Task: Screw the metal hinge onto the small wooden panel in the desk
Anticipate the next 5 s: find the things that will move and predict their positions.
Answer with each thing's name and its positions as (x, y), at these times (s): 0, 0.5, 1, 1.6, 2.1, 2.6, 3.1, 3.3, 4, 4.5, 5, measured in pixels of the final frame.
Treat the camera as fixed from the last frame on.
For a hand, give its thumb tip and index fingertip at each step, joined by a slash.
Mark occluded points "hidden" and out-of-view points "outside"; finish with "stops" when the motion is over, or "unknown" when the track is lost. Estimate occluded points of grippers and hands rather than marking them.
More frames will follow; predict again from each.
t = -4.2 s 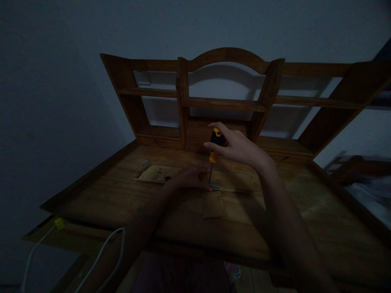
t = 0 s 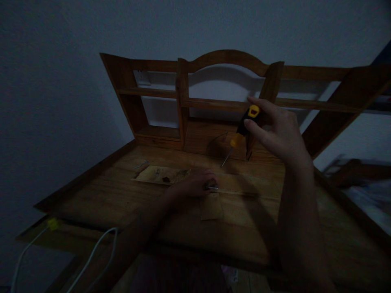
yellow and black screwdriver: (239, 134) (240, 134) (239, 136) (245, 136) (250, 137) (250, 136) (250, 147) (248, 147) (245, 149) (242, 149) (236, 146)
left hand: (210, 191)/(217, 186) (208, 191)/(218, 187) (210, 191)/(218, 186) (201, 158)/(199, 160) unknown
right hand: (248, 122)/(245, 99) (248, 122)/(246, 100) (247, 123)/(242, 101) (250, 122)/(245, 102) (256, 121)/(251, 103) (257, 120)/(253, 101) (254, 130)/(251, 119) (251, 134)/(248, 124) (247, 137)/(243, 127) (246, 137)/(241, 126) (242, 133)/(236, 120)

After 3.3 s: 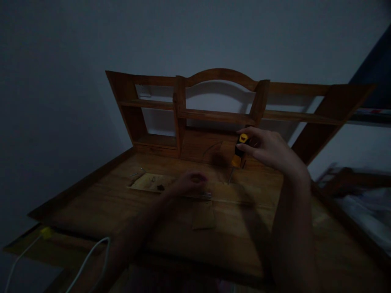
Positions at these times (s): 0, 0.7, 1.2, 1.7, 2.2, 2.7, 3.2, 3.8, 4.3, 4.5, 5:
yellow and black screwdriver: (238, 157) (234, 160) (232, 160) (225, 156) (223, 160) (219, 162) (220, 163) (218, 162) (215, 164) stops
left hand: (207, 184)/(207, 181) (211, 191)/(211, 190) (211, 194)/(213, 187) (212, 195)/(212, 189) (212, 194)/(211, 193) stops
right hand: (240, 146)/(237, 136) (236, 148)/(233, 138) (235, 149)/(231, 138) (230, 145)/(225, 133) (227, 149)/(221, 137) (223, 151)/(217, 140) (225, 152)/(216, 141) (216, 150)/(216, 142) (212, 149)/(210, 141) (215, 148)/(208, 138) (214, 148)/(207, 138)

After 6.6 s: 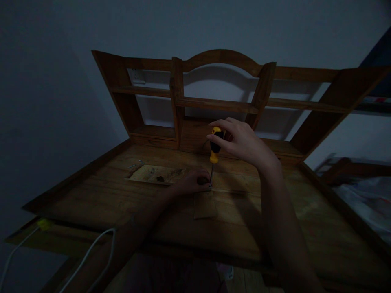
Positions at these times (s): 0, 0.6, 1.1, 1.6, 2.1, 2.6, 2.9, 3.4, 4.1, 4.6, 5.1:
left hand: (211, 185)/(209, 184) (211, 185)/(210, 184) (212, 187)/(210, 185) (212, 187)/(211, 185) (212, 189)/(212, 185) (213, 190)/(213, 184) (209, 173)/(208, 176) (198, 161)/(193, 168) (200, 163)/(194, 170) (202, 165)/(198, 172) (203, 164)/(198, 176)
right hand: (211, 138)/(208, 127) (215, 140)/(210, 129) (215, 138)/(209, 126) (217, 137)/(209, 128) (213, 138)/(211, 135) (212, 139)/(210, 132) (216, 138)/(211, 132) (216, 138)/(211, 130) (211, 138)/(213, 137) (217, 140)/(212, 129) (218, 131)/(213, 132)

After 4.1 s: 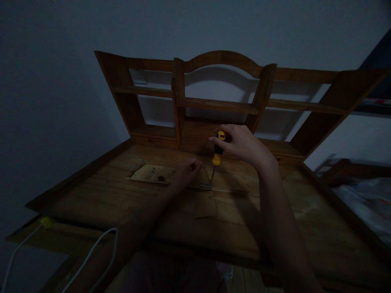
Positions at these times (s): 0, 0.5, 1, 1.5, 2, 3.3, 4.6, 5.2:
left hand: (201, 163)/(195, 170) (203, 165)/(198, 172) (204, 164)/(198, 176) (205, 179)/(203, 179) (205, 181)/(202, 179) (208, 178)/(208, 179) (210, 181)/(208, 184) (209, 181)/(208, 184)
right hand: (212, 139)/(214, 137) (218, 141)/(213, 130) (219, 132)/(213, 132) (221, 135)/(213, 131) (221, 135)/(214, 133) (217, 136)/(216, 135) (216, 140)/(209, 133) (214, 140)/(213, 131)

